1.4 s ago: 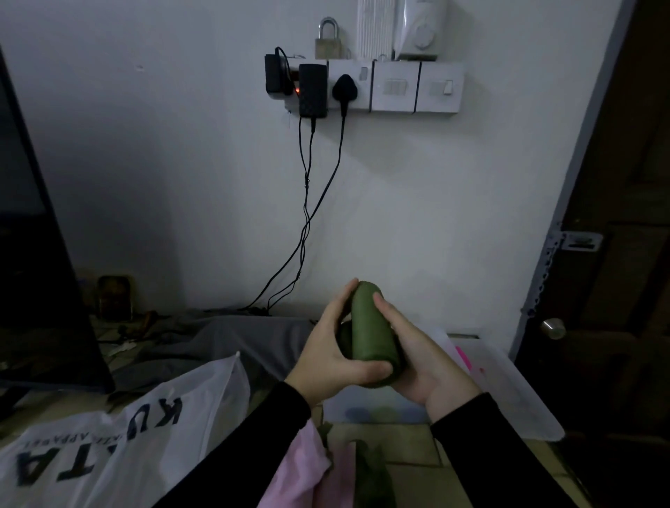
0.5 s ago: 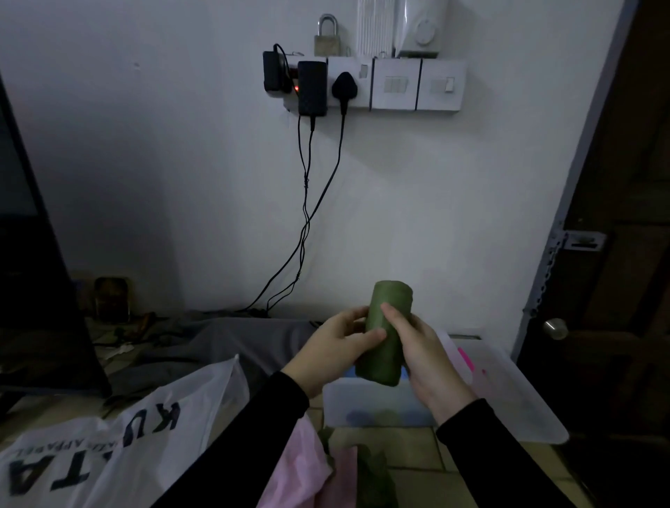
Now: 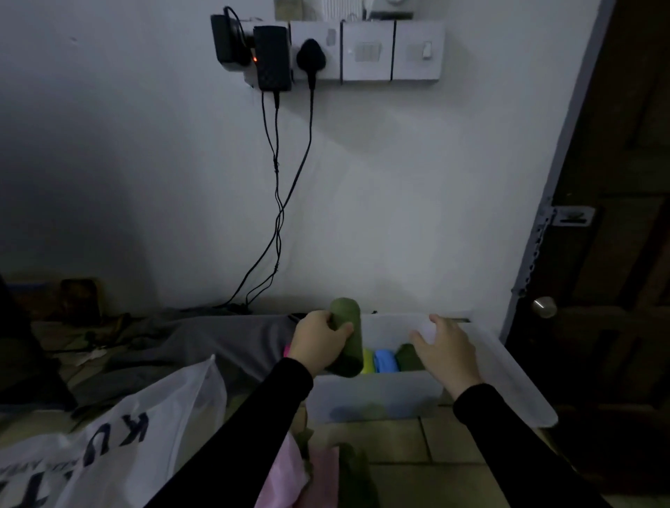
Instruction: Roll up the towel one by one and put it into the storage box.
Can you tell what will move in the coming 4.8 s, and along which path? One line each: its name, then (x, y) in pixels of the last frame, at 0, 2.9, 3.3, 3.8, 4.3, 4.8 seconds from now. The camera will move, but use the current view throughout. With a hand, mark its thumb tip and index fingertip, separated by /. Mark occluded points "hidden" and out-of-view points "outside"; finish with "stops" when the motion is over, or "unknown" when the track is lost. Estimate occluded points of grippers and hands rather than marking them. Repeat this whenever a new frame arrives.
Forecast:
olive green rolled towel: (345, 336) hidden (313, 369) (313, 369) (313, 369) hidden
light pink towel: (285, 473) (285, 473) outside outside (274, 488) (288, 405)
left hand: (351, 323)/(341, 330) (342, 350)/(341, 342) (296, 456)/(296, 406) outside/(303, 426) outside/(296, 402) (284, 476)/(268, 356)
right hand: (411, 331)/(426, 323) (421, 351)/(437, 324) (283, 467)/(297, 477) (292, 451)/(287, 451) (283, 422)/(292, 451) (362, 359)/(350, 364)

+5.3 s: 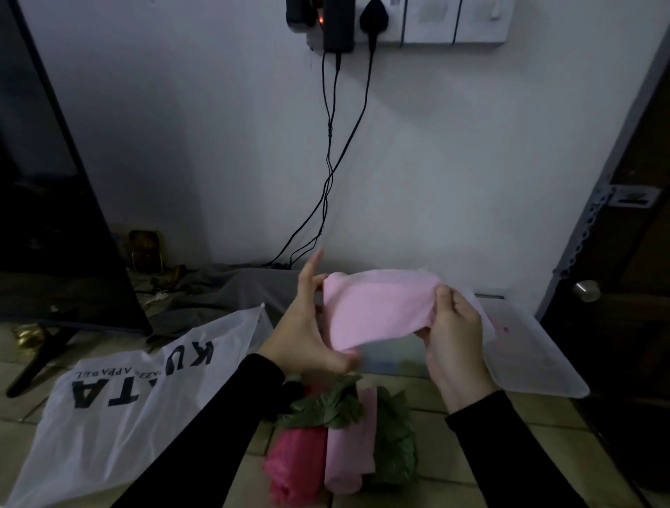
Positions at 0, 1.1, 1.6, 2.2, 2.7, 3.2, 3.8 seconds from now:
light pink towel: (372, 308) (358, 311) (366, 290) (367, 278) (386, 294) (393, 295) (421, 274)
left hand: (355, 359)/(324, 249) (344, 366)/(368, 248) (366, 337)/(366, 242) (384, 318)/(385, 230) (401, 326)/(407, 236) (407, 331)/(402, 244) (422, 268)/(424, 285)
right hand: (441, 285)/(421, 287) (369, 269)/(392, 299) (400, 265)/(413, 239) (384, 251)/(353, 259) (384, 250)/(355, 263) (393, 251)/(368, 271) (423, 238)/(402, 259)

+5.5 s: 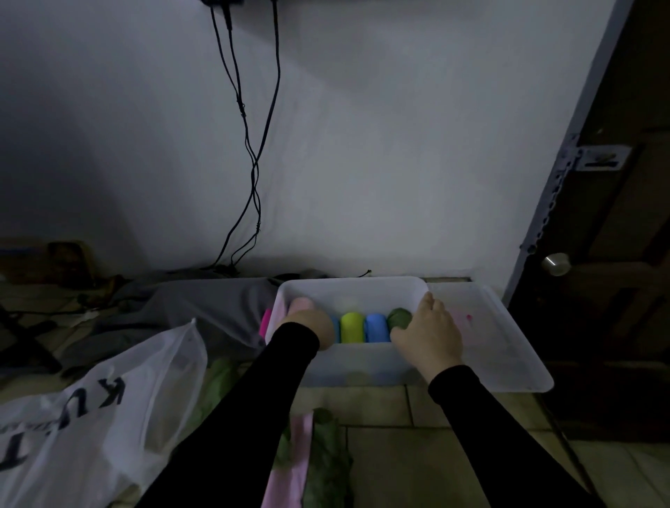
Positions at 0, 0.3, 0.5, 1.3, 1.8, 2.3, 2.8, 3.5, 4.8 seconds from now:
light pink towel: hidden (300, 308) (286, 329) stops
olive green towel with ragged end: (218, 385) (218, 385) (218, 385) (251, 426) (233, 386) (240, 379) (261, 385) (251, 351) (316, 322)
right hand: (397, 326)/(433, 291) (396, 323)/(426, 293) (358, 327)/(365, 305) (261, 409)/(275, 395) (238, 368)/(249, 371) (229, 343)/(228, 363) (268, 330)/(247, 355) (307, 301)/(317, 305) (277, 337)/(272, 336)

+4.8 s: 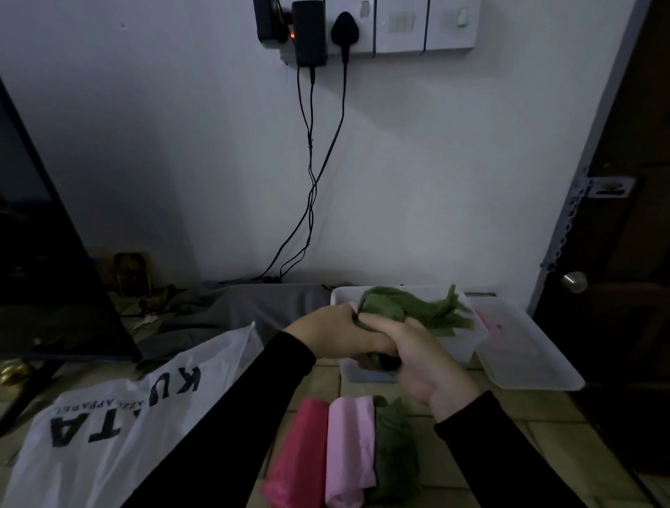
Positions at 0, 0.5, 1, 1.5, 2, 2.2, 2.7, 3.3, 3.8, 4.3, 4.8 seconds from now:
olive green towel with ragged end: (387, 310) (393, 310) (398, 314) (396, 327) (394, 330) (392, 319) (396, 316) (398, 311) (395, 310) (402, 313) (387, 311)
left hand: (394, 350)/(374, 329) (407, 352)/(370, 266) (407, 364)/(383, 283) (406, 373)/(382, 285) (401, 379)/(393, 277) (400, 362)/(383, 266) (402, 360)/(384, 290) (415, 341)/(384, 276) (416, 337)/(375, 268) (417, 358)/(387, 279) (395, 358)/(394, 338)
right hand: (361, 318)/(354, 319) (410, 287)/(388, 288) (399, 290)/(387, 294) (422, 300)/(408, 309) (415, 288)/(398, 300) (441, 287)/(407, 294) (426, 279)/(388, 290) (398, 301)/(384, 297) (387, 301)/(369, 298) (379, 310)/(371, 310) (381, 310)/(372, 314)

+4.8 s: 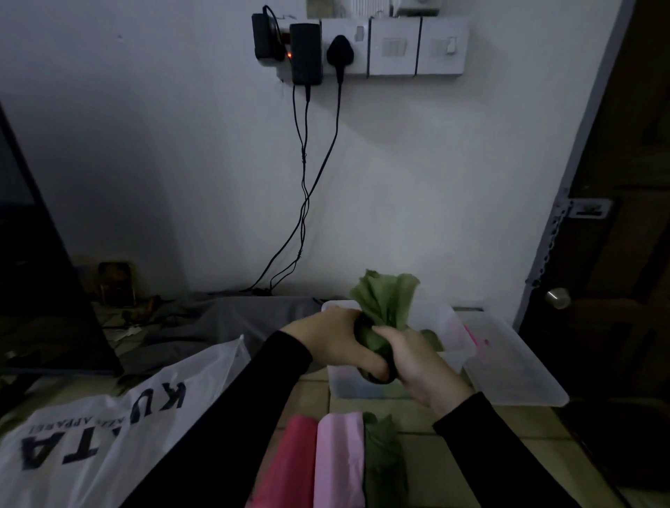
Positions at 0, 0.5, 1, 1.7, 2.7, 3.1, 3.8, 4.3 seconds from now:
olive green towel with ragged end: (378, 327) (383, 315) (395, 319) (385, 330) (401, 317) (369, 328) (374, 337) (374, 339)
left hand: (385, 374)/(384, 354) (401, 358)/(371, 291) (410, 373)/(382, 314) (405, 367)/(370, 290) (393, 331)/(368, 327) (371, 327)/(352, 331) (376, 343)/(366, 336) (371, 348)/(361, 337)
right hand: (372, 326)/(362, 329) (388, 303)/(369, 303) (373, 328)/(364, 328) (378, 322)/(369, 316) (431, 296)/(429, 294) (442, 337)/(452, 313) (441, 339)/(454, 316) (441, 336)/(449, 320)

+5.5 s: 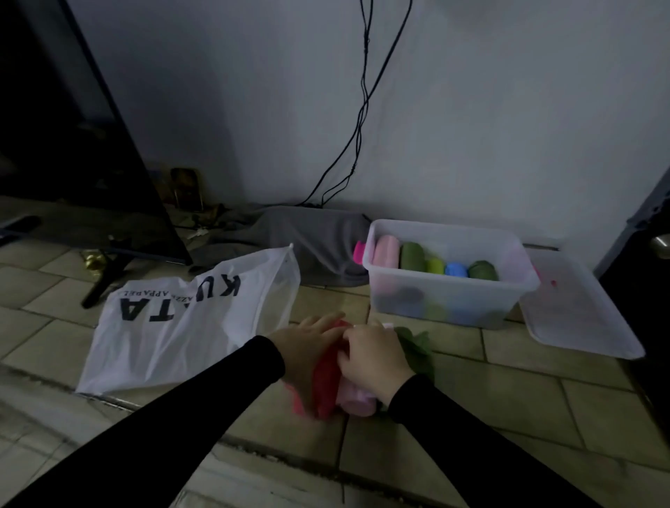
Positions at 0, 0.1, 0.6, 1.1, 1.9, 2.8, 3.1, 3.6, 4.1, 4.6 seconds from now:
coral red towel: (322, 375) (324, 375) (352, 307) (366, 286) (396, 262) (369, 242) (386, 235) (378, 245) (388, 255) (402, 254)
left hand: (316, 414)/(353, 324) (320, 408)/(353, 323) (356, 354)/(357, 239) (366, 314)/(355, 203) (371, 299)/(377, 213) (389, 268)/(378, 191) (389, 292)/(389, 181) (390, 282)/(375, 179) (399, 286)/(398, 200) (414, 285)/(411, 206)
right hand: (339, 344)/(342, 342) (339, 345)/(342, 341) (333, 274)/(328, 284) (377, 243)/(363, 264) (434, 222)/(439, 243) (375, 204)/(352, 221) (366, 218)/(381, 206) (370, 218)/(357, 229) (385, 210)/(369, 231) (397, 216)/(387, 237)

